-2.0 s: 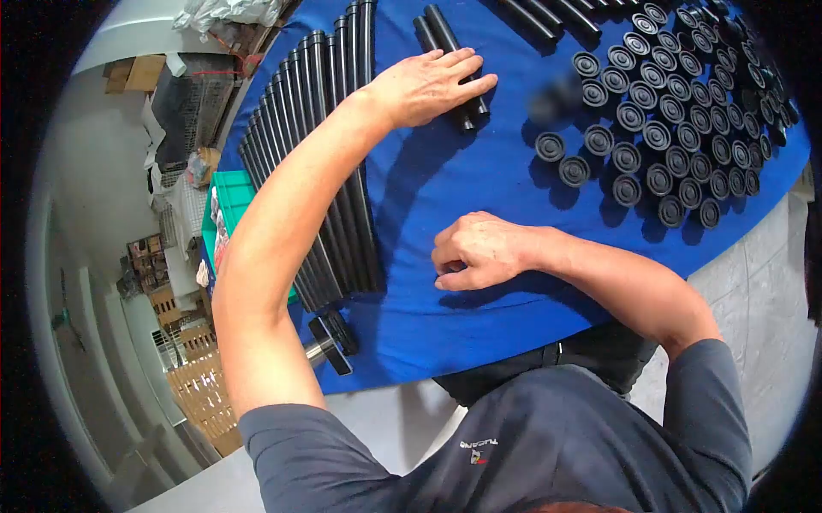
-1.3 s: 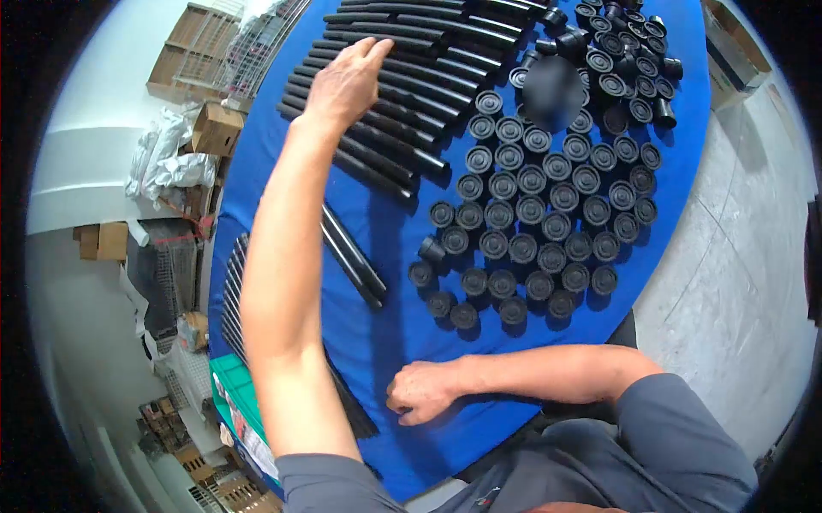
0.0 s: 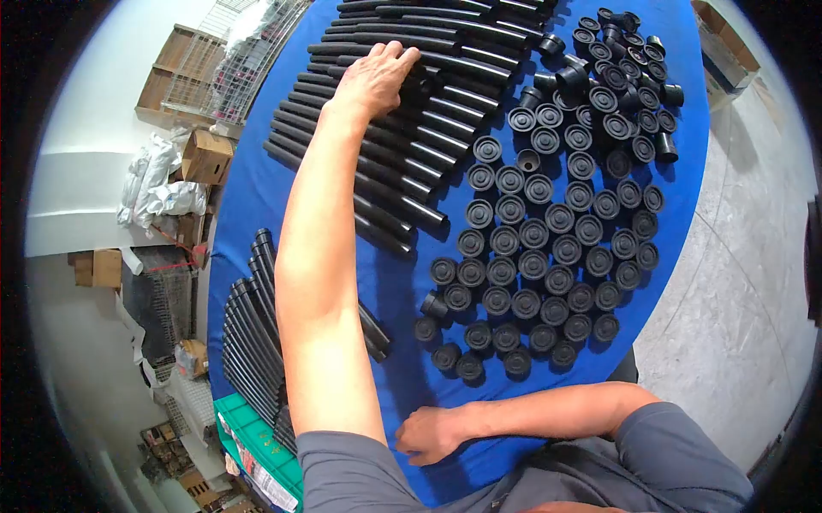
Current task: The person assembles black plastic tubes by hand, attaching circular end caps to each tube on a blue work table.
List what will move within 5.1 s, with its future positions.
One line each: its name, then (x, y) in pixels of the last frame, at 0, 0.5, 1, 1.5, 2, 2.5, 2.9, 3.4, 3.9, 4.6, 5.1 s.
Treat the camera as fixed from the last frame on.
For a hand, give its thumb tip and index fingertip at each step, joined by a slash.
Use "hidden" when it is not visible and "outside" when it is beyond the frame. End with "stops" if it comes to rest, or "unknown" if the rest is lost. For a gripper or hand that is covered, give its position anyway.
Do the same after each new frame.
pair of black plastic tubes: (369, 327) (369, 327) (369, 327) (369, 327) (369, 327) (363, 297) (352, 315) (415, 413) (417, 401) stops
pair of black plastic tubes: (383, 69) (380, 73) (316, 178) (344, 317) (349, 328) (347, 295) (339, 319) (399, 417) stops
left hand: (388, 87)/(413, 52) (384, 82)/(410, 59) (329, 192)/(355, 164) (364, 305)/(378, 292) (343, 292)/(349, 263) (377, 257)/(331, 232) (363, 293)/(338, 263) (430, 392)/(398, 370) (381, 377)/(339, 356) (355, 192)/(323, 167) (414, 229)/(396, 200)
right hand: (415, 463)/(415, 449) (416, 464)/(416, 450) (418, 462)/(420, 449) (418, 462)/(420, 448) (418, 462)/(419, 448) (420, 463)/(425, 448) (444, 492)/(455, 476) outside/(520, 503) outside/(503, 507) (489, 499)/(492, 499) (487, 499)/(492, 496)

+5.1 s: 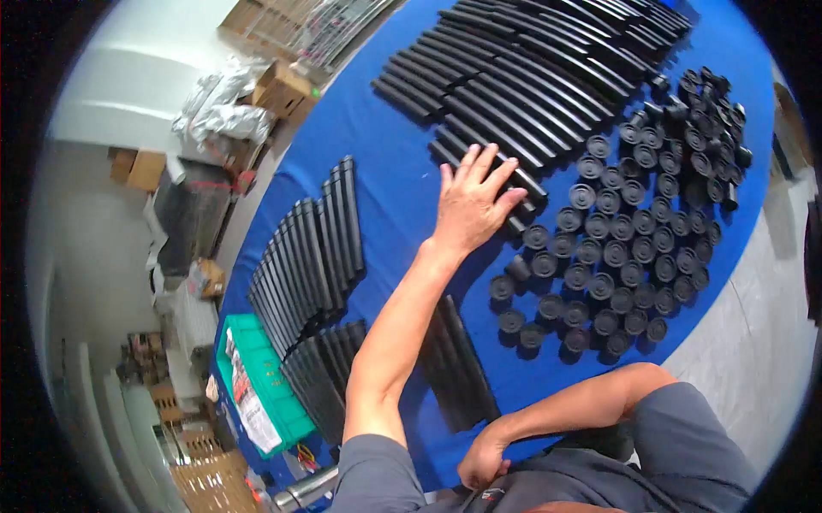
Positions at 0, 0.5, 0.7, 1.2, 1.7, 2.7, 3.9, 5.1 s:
pair of black plastic tubes: (465, 359) (465, 359) (465, 359) (465, 359) (465, 359) (465, 359) (522, 333) (530, 323)
pair of black plastic tubes: (441, 372) (441, 372) (441, 372) (441, 372) (441, 372) (441, 372) (493, 341) (500, 329)
bunch of three black tubes: (485, 176) (481, 178) (477, 179) (415, 183) (395, 243) (394, 335) (455, 350) (455, 339)
left hand: (520, 193)/(510, 163) (518, 171)/(498, 158) (508, 175)/(492, 162) (432, 201)/(437, 175) (406, 271)/(412, 243) (409, 340)/(403, 315) (516, 403)/(501, 363) (491, 396)/(455, 345)
right hand: (491, 484)/(496, 482) (487, 488)/(494, 484) (485, 486)/(492, 482) (488, 484)/(489, 485) (486, 496)/(490, 488) (489, 497)/(490, 489) (503, 498)/(507, 494) (499, 502)/(503, 495)

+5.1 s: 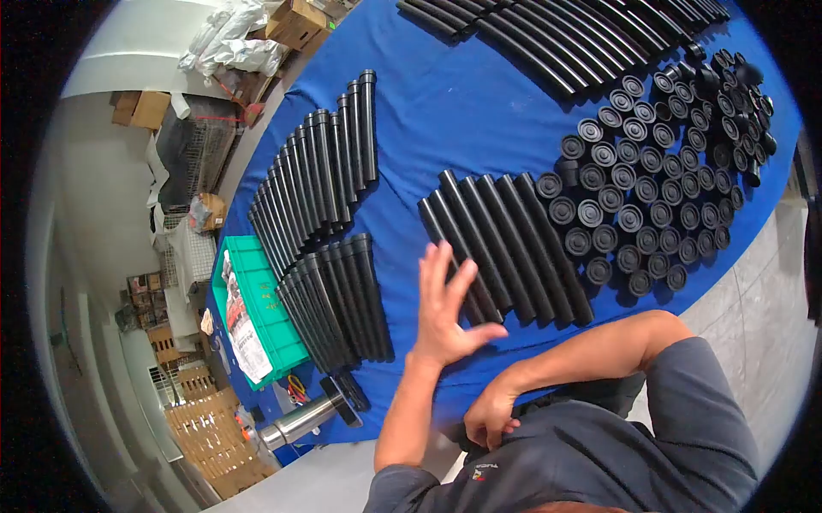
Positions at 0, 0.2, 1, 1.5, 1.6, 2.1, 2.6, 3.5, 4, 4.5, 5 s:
bunch of three black tubes: (471, 254) (471, 254) (479, 267) (482, 270) (482, 269) (476, 274) stops
left hand: (503, 322)/(472, 259) (461, 217)/(430, 178) (482, 204)/(473, 169) (499, 199)/(493, 161) (504, 206)/(498, 168) (430, 260)/(417, 233) (447, 336)/(435, 313) (468, 398)/(469, 383) stops
right hand: (496, 449)/(499, 441) (495, 446)/(497, 441) (494, 445)/(494, 443) (491, 446)/(493, 442) (491, 446)/(492, 442) (492, 447)/(495, 440) (501, 439)/(497, 431) (499, 395)/(485, 368) (508, 390)/(495, 366) (579, 299)/(582, 281) (554, 363)/(563, 339)

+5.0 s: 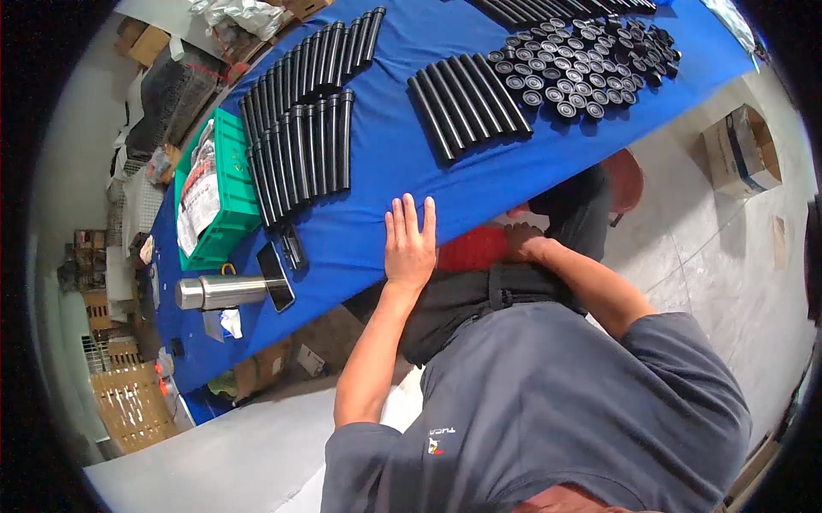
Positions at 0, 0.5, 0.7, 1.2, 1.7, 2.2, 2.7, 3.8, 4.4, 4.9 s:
left hand: (424, 229)/(428, 199) (425, 226)/(425, 198) (425, 227)/(422, 199) (428, 236)/(422, 197) (435, 264)/(433, 216) (432, 256)/(432, 203) (434, 252)/(434, 194) (445, 272)/(440, 245) (445, 322)/(450, 322) (453, 334)/(461, 333)
right hand: (502, 253)/(510, 234) (500, 250)/(492, 233) (505, 246)/(495, 229) (496, 246)/(487, 234) (513, 226)/(508, 217) (516, 212)/(512, 203) (519, 217)/(513, 207) (546, 218)/(551, 213) (609, 254)/(609, 245) (573, 216)/(570, 219)

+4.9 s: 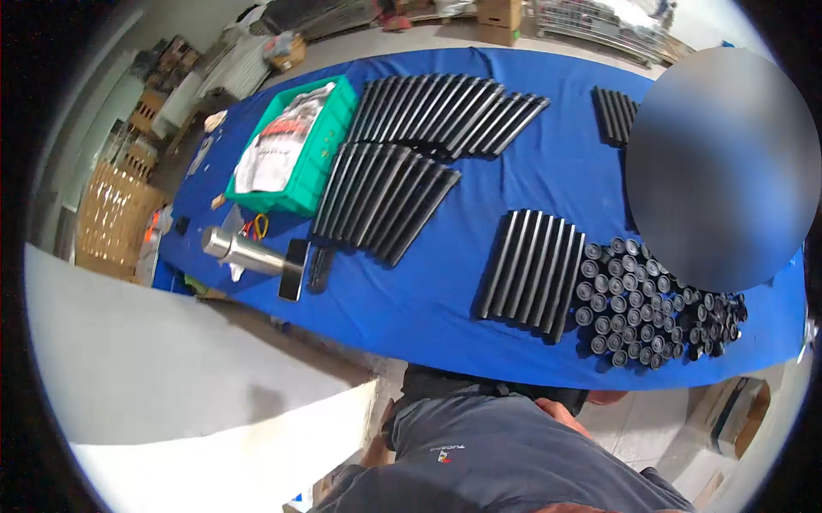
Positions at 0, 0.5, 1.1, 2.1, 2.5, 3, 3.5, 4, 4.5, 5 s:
left hand: (392, 404)/(398, 406) (384, 408)/(392, 412) (381, 422)/(389, 429) (505, 310)/(484, 317) (493, 283)/(476, 303) (494, 281)/(477, 302) (480, 262)/(468, 288) (485, 259)/(473, 285) (553, 161)/(533, 180) (569, 167)/(547, 170)
right hand: (531, 414)/(530, 410) (517, 412)/(513, 407) (488, 412)/(487, 409) (517, 424)/(510, 425) (508, 419)/(505, 418) (508, 423)/(514, 420) (518, 412)/(517, 407) (519, 415)/(519, 409) (601, 400)/(601, 397) (706, 276)/(719, 289)

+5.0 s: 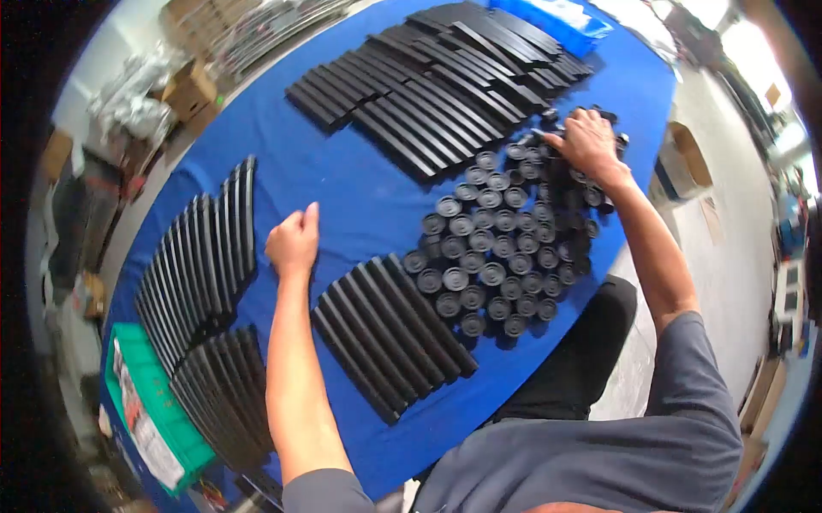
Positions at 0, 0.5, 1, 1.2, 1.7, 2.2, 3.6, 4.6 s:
round black end cap: (565, 135) (447, 182) (397, 221) (400, 224) (404, 231) stops
right hand: (549, 138)/(572, 133) (444, 200)/(438, 167) (401, 227)/(387, 217) (396, 226)/(388, 219) (431, 248)/(418, 233) (438, 250)/(429, 238) (542, 119)/(555, 112) (543, 134)/(533, 121)

